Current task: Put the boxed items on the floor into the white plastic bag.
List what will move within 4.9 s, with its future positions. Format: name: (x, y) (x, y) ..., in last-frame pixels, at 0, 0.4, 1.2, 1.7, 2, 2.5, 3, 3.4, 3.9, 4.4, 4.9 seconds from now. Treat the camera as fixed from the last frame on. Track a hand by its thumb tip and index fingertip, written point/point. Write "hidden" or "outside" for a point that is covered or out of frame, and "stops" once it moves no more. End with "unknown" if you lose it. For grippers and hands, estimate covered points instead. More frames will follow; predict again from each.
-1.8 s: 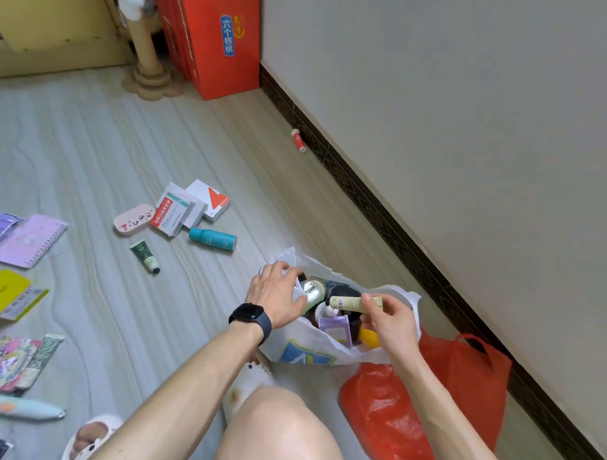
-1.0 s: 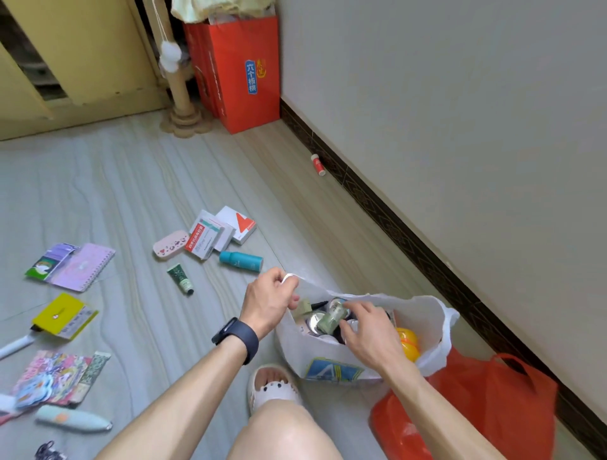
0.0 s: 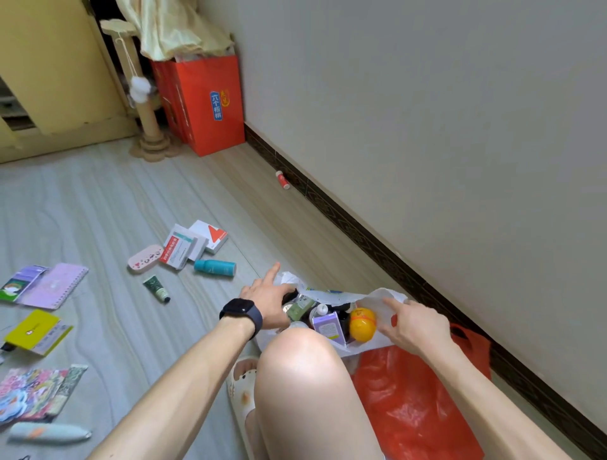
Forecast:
white plastic bag: (337, 320) (308, 324) (308, 324) (308, 324) (308, 324) (308, 324) (308, 324) (308, 324) (332, 326) stops
green hand cream tube: (156, 288) (156, 288) (156, 288) (148, 282) (157, 310) (201, 298) (326, 306) (302, 317) hidden hidden hidden
white floral hand cream tube: (66, 389) (66, 389) (66, 389) (76, 374) (101, 375) (121, 327) (242, 268) (305, 270) (318, 319) (287, 315) (287, 315)
left hand: (285, 320)/(295, 286) (216, 277)/(225, 244) (54, 414)/(42, 390) (73, 407)/(71, 379) (101, 392)/(101, 378) (122, 314)/(124, 305) (249, 253)/(247, 244) (304, 260)/(298, 254) (263, 296)/(283, 286) (266, 297)/(280, 277) (132, 289)/(145, 264)
right hand: (377, 322)/(382, 294) (286, 283)/(274, 257) (171, 312)/(160, 299) (146, 300)/(142, 288) (168, 316)/(160, 319) (201, 309)/(200, 267) (324, 300)/(332, 294) (323, 275)/(314, 276) (328, 319)/(324, 324) (314, 339)/(308, 329) (211, 256)/(200, 246)

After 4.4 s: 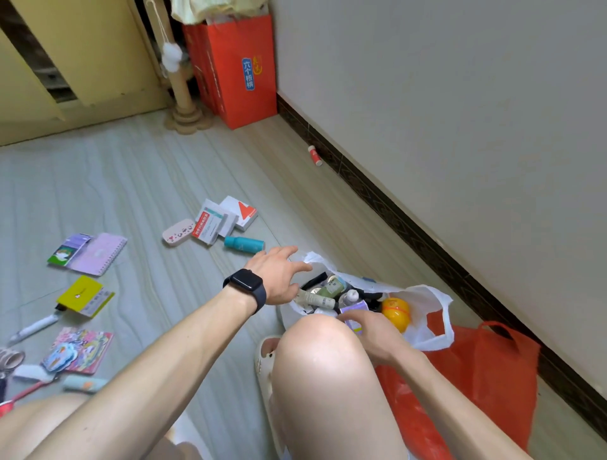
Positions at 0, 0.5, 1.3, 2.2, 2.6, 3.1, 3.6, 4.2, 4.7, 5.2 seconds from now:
white plastic bag: (365, 305) (365, 305) (365, 305) (365, 305) (365, 305) (365, 305) (365, 305) (360, 304) (354, 302) (331, 294)
teal bottle: (245, 245) (245, 245) (234, 241) (234, 285) (368, 285) (320, 308) (320, 302) stops
pale mint pen-shaped device: (85, 384) (86, 383) (88, 382) (177, 316) (232, 246) (271, 257) (336, 268) (346, 293) hidden hidden
left hand: (296, 283)/(310, 263) (162, 266)/(176, 242) (119, 377)/(108, 377) (173, 326)/(183, 312) (225, 256)/(234, 234) (262, 267)/(270, 243) (301, 272)/(330, 247) (298, 254)/(291, 254) (313, 253)/(305, 257) (271, 263)/(267, 243)
right hand: (343, 329)/(337, 317) (240, 238)/(229, 227) (228, 266)/(225, 241) (219, 285)/(230, 272) (354, 279)/(371, 275) (331, 313)/(338, 299) (346, 256)/(341, 261) (361, 290)/(363, 290) (368, 300)/(370, 278) (307, 250)/(300, 229)

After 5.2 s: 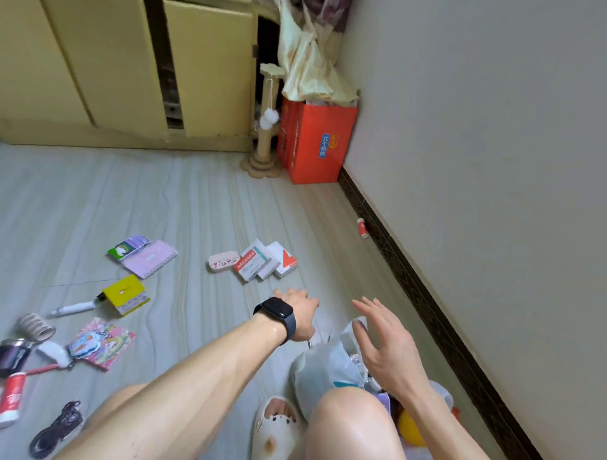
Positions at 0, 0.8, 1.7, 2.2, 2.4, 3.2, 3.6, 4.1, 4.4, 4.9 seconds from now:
white plastic bag: (351, 379) (351, 379) (351, 379) (351, 379) (351, 379) (351, 379) (351, 379) (351, 379) (351, 379) (373, 397)
medicine box with red and teal stripes: (251, 261) (251, 261) (222, 316) (179, 344) (184, 324) (372, 407) (345, 346) (370, 363) (376, 369) (359, 357)
white box with red triangle: (282, 259) (282, 259) (250, 290) (238, 320) (235, 319) (419, 394) (388, 392) (394, 410) stops
plain white box: (268, 267) (268, 267) (230, 321) (208, 339) stops
left hand: (312, 324)/(312, 303) (155, 330)/(157, 303) (214, 342)/(199, 305) (174, 359)/(166, 329) (180, 337)/(174, 308) (369, 422)/(354, 398) (354, 358)/(352, 356) (373, 390)/(374, 361) (390, 382)/(372, 365) (346, 324)/(346, 334)
right hand: (355, 324)/(352, 302) (244, 289)/(245, 276) (223, 311)/(240, 298) (236, 338)/(259, 324) (234, 337)/(252, 329) (419, 416)/(434, 402) (394, 407)/(407, 390) (409, 347)/(382, 353) (398, 369)/(398, 361) (363, 366)/(361, 346)

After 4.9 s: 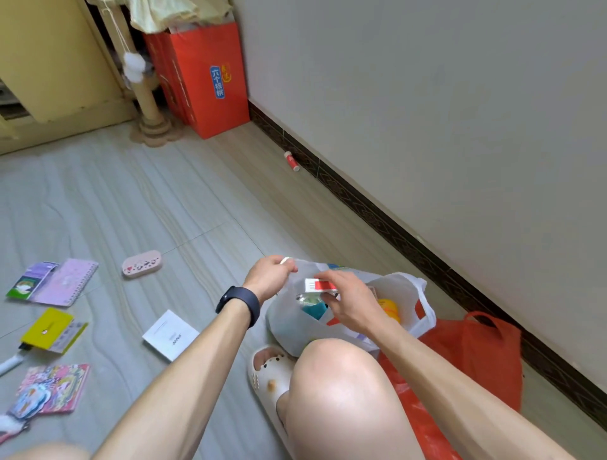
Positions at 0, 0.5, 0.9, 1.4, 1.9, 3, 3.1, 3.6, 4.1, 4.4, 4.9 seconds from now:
white plastic bag: (346, 313) (345, 308) (336, 303) (327, 302) (331, 301) outside outside hidden hidden hidden hidden
medicine box with red and teal stripes: (321, 286) (306, 290) (294, 293) stops
left hand: (293, 264)/(295, 274) (312, 258)/(314, 265) (296, 244)/(294, 241) (275, 284)/(284, 266) (285, 269)/(290, 272) unknown
right hand: (322, 295)/(315, 277) (425, 309)/(414, 285) (408, 272)/(398, 263) (397, 328)/(395, 292) (375, 269)/(378, 281) outside unknown

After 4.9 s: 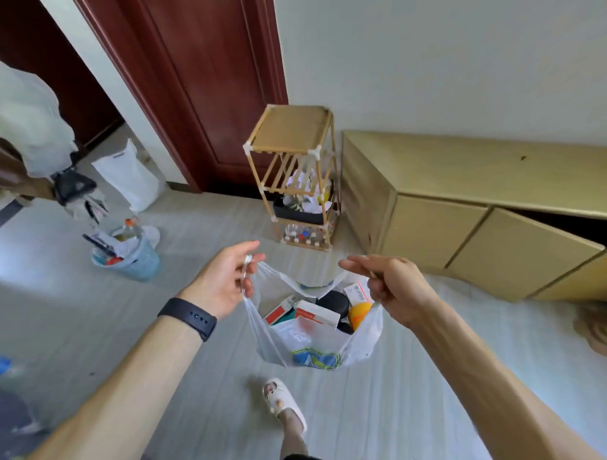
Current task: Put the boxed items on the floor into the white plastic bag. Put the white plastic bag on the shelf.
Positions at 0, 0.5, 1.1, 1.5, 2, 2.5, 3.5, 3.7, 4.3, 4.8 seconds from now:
white plastic bag: (316, 324) (252, 161) (251, 50) (250, 65) (263, 82) (275, 96) (279, 109) (278, 104) (273, 107) (278, 113)
left hand: (260, 245)/(266, 257) (233, 91)/(239, 109) (240, 5)/(245, 23) (250, 32)/(248, 35) (251, 72)/(245, 66) (263, 75)/(266, 82) (274, 87)/(275, 96) (274, 89)/(274, 101) (275, 95)/(280, 98) (279, 98)/(283, 103)
right hand: (363, 263)/(350, 262) (297, 113)/(288, 112) (278, 6)/(278, 5) (285, 37)/(282, 39) (286, 72)/(307, 72) (294, 73)/(300, 88) (290, 90)/(297, 99) (277, 87)/(283, 92) (281, 88)/(292, 87) (285, 98)/(296, 97)

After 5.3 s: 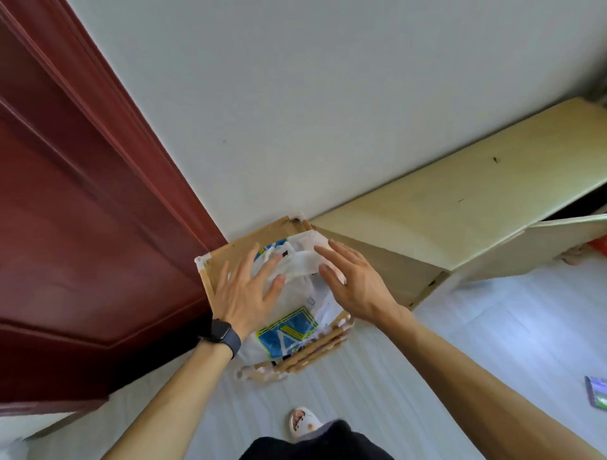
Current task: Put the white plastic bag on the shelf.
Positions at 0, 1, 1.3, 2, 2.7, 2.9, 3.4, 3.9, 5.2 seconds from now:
left hand: (279, 276)/(275, 255) outside outside unknown
right hand: (322, 267)/(318, 246) outside unknown

